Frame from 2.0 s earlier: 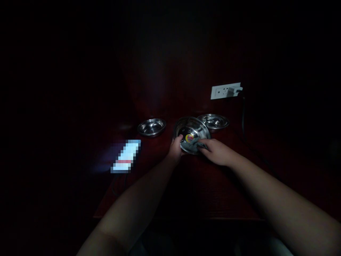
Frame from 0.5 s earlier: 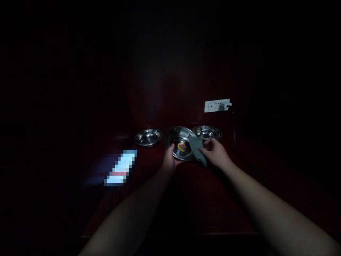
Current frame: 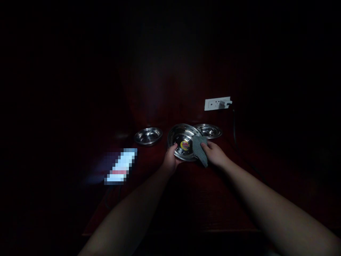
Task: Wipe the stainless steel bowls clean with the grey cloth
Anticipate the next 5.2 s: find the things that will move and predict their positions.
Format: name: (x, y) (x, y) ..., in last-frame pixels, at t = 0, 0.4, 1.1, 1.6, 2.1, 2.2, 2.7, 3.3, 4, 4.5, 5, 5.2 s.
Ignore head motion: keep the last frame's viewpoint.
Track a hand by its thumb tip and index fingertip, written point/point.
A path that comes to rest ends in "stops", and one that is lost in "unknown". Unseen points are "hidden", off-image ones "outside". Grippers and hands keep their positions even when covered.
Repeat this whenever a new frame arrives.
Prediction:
steel bowl with yellow sticker: (185, 142) (186, 144) (186, 142) (186, 142) (190, 148) (191, 149) (188, 144) (187, 143) (191, 151) (192, 146) (188, 145) (188, 145)
grey cloth: (200, 149) (202, 148) (201, 150) (201, 151) (205, 150) (205, 150) (202, 150) (202, 151) (205, 150) (207, 149) (203, 150) (202, 151)
left hand: (177, 143)/(181, 141) (179, 145)/(183, 143) (185, 148)/(174, 135) (183, 148)/(176, 138) (184, 151)/(181, 141) (184, 149)/(180, 140) (187, 149)/(177, 136) (185, 147)/(176, 134) (183, 151)/(181, 140) (184, 149)/(181, 139) (189, 151)/(179, 138) (189, 151)/(179, 137)

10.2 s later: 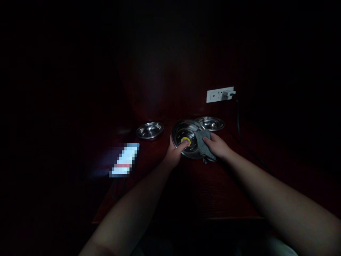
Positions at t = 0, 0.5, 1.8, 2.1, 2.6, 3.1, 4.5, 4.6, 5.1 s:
left hand: (188, 142)/(180, 132) (188, 142)/(180, 131) (183, 139)/(177, 131) (182, 137)/(179, 130) (180, 136)/(181, 132) stops

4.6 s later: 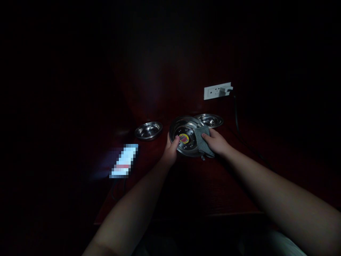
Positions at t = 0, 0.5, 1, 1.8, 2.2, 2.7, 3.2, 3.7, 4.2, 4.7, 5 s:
left hand: (178, 135)/(175, 128) (177, 135)/(177, 129) (179, 137)/(177, 130) (183, 140)/(178, 126) stops

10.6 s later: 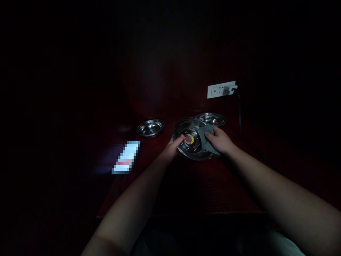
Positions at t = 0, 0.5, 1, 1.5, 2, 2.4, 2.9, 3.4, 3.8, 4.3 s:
steel bowl with yellow sticker: (192, 139) (196, 143) (198, 146) (197, 136) (192, 136) stops
left hand: (184, 135)/(185, 130) (184, 137)/(188, 133) (182, 137)/(191, 137) (177, 133)/(182, 127) (187, 138)/(180, 126) (186, 137)/(181, 127) stops

